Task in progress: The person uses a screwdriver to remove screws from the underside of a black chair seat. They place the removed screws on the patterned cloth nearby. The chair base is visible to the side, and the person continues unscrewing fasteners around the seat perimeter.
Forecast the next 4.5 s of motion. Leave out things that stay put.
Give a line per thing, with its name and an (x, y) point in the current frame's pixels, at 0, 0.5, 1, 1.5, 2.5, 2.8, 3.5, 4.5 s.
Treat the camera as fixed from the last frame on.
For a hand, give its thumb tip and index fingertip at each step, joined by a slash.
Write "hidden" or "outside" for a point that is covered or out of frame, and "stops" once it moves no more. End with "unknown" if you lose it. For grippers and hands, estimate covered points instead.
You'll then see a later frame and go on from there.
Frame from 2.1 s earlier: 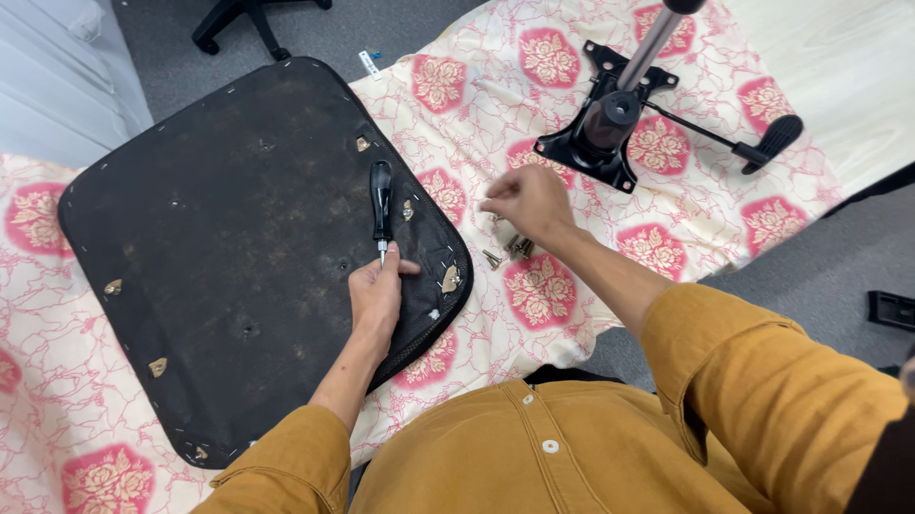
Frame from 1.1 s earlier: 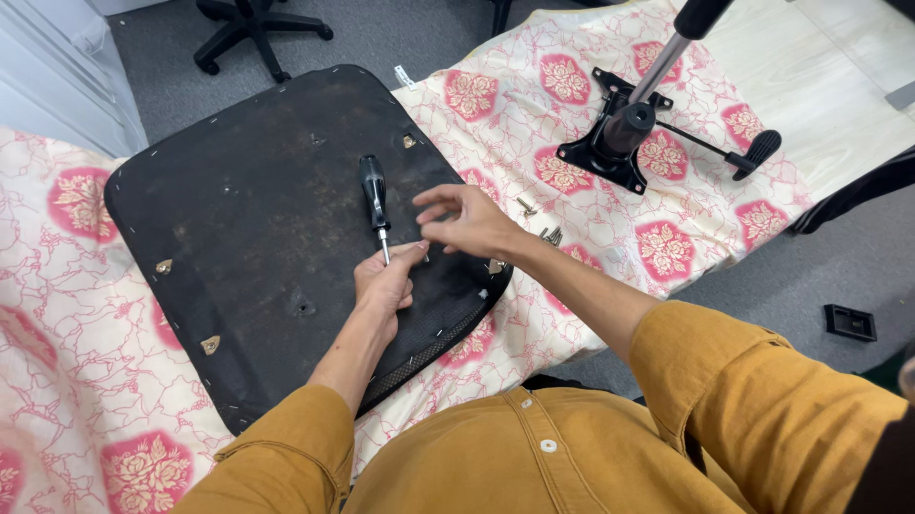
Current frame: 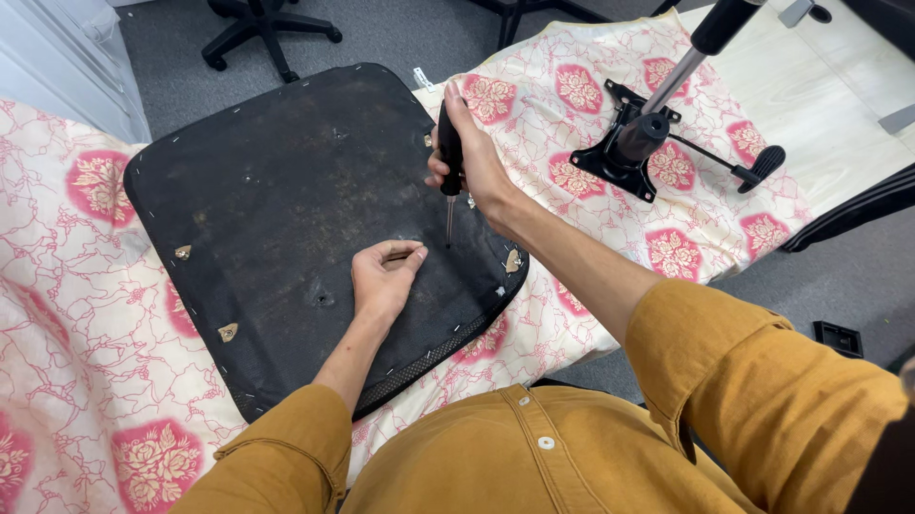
black chair seat: (317, 236) (317, 236) (317, 236) (317, 236) (317, 236) (317, 236) (341, 235) (336, 246)
black-handled screwdriver: (452, 174) (451, 184) (470, 175) (518, 148) (522, 175) (506, 183) (506, 192) (501, 188)
small metal screw: hidden (419, 258) (417, 268) (452, 225) (464, 232) hidden hidden hidden
left hand: (423, 249)/(421, 244) (415, 247)/(415, 245) (416, 255)/(413, 251) (447, 218)/(445, 215) (464, 220)/(457, 214) (434, 207)/(450, 201) (294, 233)/(299, 253) (227, 293)/(228, 346)
right hand: (456, 89)/(443, 147) (456, 121)/(437, 166) (473, 129)/(477, 150) (520, 119)/(525, 124) (545, 181)/(538, 171) (529, 187)/(518, 182) (496, 205)/(512, 214) (484, 196)/(486, 207)

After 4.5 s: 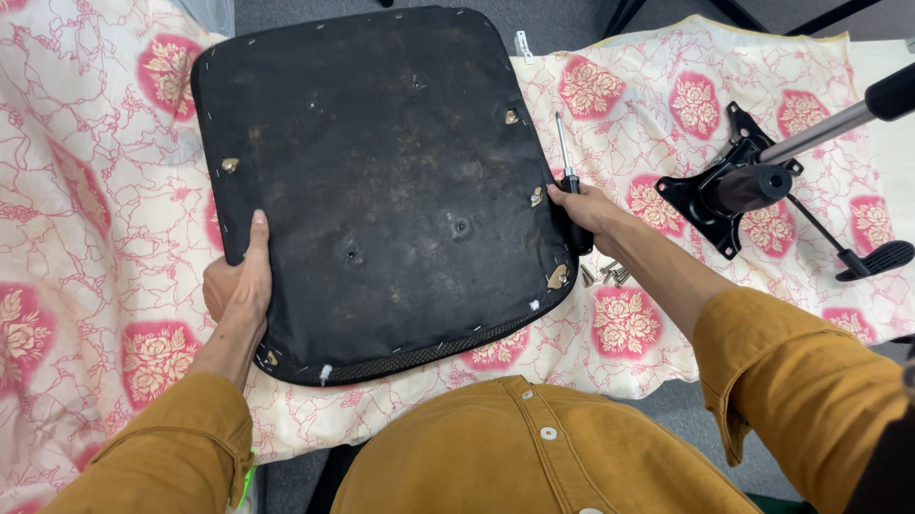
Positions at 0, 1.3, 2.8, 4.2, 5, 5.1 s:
black chair seat: (383, 197) (399, 181) (408, 172) stops
black-handled screwdriver: (572, 186) (571, 176) (497, 213) (508, 181) stops
small metal screw: hidden hidden hidden (407, 207) (309, 204) (304, 206)
left hand: (265, 216)/(255, 266) (270, 217)/(270, 206) (432, 201)/(443, 223) (413, 213)/(404, 198) (318, 208)/(307, 206) (314, 210)/(302, 209)
right hand: (551, 189)/(549, 200) (557, 186)/(565, 179) (517, 228)/(502, 204) (482, 197)/(496, 163) (490, 195)/(496, 177) (494, 197)/(500, 177)

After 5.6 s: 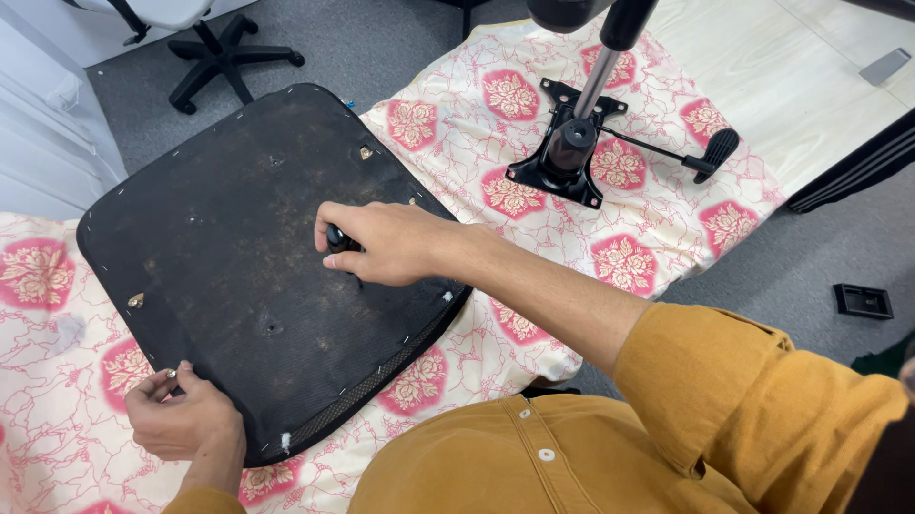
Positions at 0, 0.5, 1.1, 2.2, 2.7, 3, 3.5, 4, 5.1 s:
black-handled screwdriver: (342, 243) (332, 255) (301, 242) (159, 310) (70, 336) (68, 337) (63, 345) (59, 348) (54, 350)
left hand: (186, 374)/(169, 383) (182, 370)/(168, 380) (191, 371)/(169, 361) (180, 366)/(169, 356) (177, 370)/(166, 359) (180, 368)/(167, 360) stops
right hand: (329, 266)/(329, 249) (322, 279)/(318, 257) (281, 257)/(284, 238) (132, 326)/(145, 303) (33, 367)/(50, 332) (36, 366)/(53, 334) (31, 376)/(49, 343) (26, 379)/(48, 347) (23, 380)/(39, 343)

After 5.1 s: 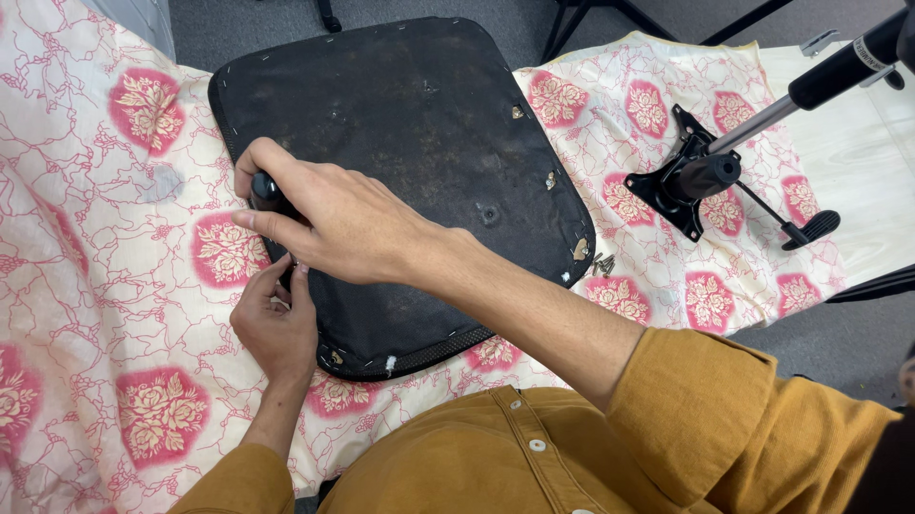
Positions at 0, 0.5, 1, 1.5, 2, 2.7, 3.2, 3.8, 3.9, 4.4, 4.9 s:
black-handled screwdriver: (270, 201) hidden hidden hidden hidden hidden hidden hidden hidden hidden (259, 245)
left hand: (302, 264)/(288, 254) (300, 266)/(290, 253) (297, 275)/(291, 272) (297, 272)/(293, 293) (296, 267)/(287, 261) (286, 261)/(281, 256) (286, 269)/(284, 279) (280, 265)/(279, 275) (282, 263)/(277, 273) (284, 269)/(280, 278) (288, 260)/(278, 258)
right hand: (241, 222)/(253, 188) (212, 213)/(259, 185) (237, 214)/(214, 205) (167, 234)/(230, 220) (254, 217)/(241, 208) (251, 220)/(236, 210) (213, 229)/(236, 209) (243, 221)/(238, 215) (245, 227)/(240, 212) (229, 214)/(230, 201) (259, 210)/(242, 201)

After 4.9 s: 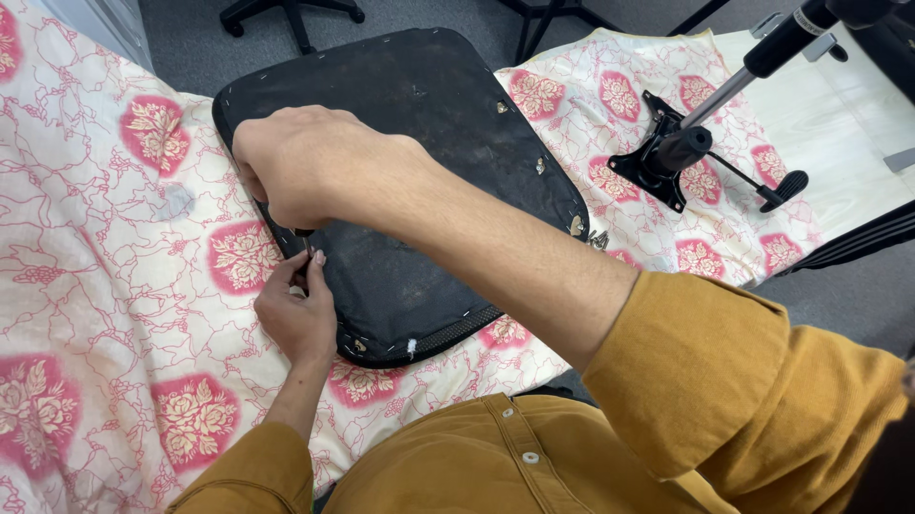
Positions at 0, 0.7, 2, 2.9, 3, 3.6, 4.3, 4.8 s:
right hand: (303, 200)/(286, 194) (222, 195)/(283, 191) (274, 206)/(266, 203) (295, 194)/(268, 193) (290, 200)/(264, 192) (307, 202)/(279, 180) (255, 204)/(301, 192) (284, 208)/(272, 215)

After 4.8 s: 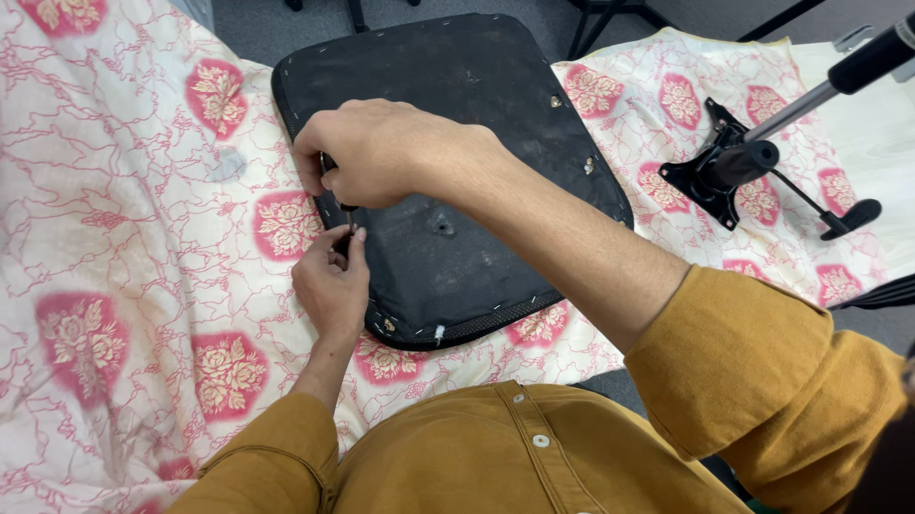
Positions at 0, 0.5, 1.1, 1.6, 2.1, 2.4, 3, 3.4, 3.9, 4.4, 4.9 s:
black-handled screwdriver: (343, 200) (359, 202) (355, 203) (355, 187) (352, 185) (350, 184) (357, 222) hidden hidden hidden hidden
right hand: (338, 182)/(325, 188) (310, 163)/(348, 162) (358, 184)/(350, 187) (351, 197)/(349, 173) (334, 193)/(341, 179) (352, 199)/(350, 175) (330, 174)/(344, 172) (350, 188)/(346, 184) (336, 197)/(356, 174) (321, 182)/(330, 175) (323, 168)/(342, 171)

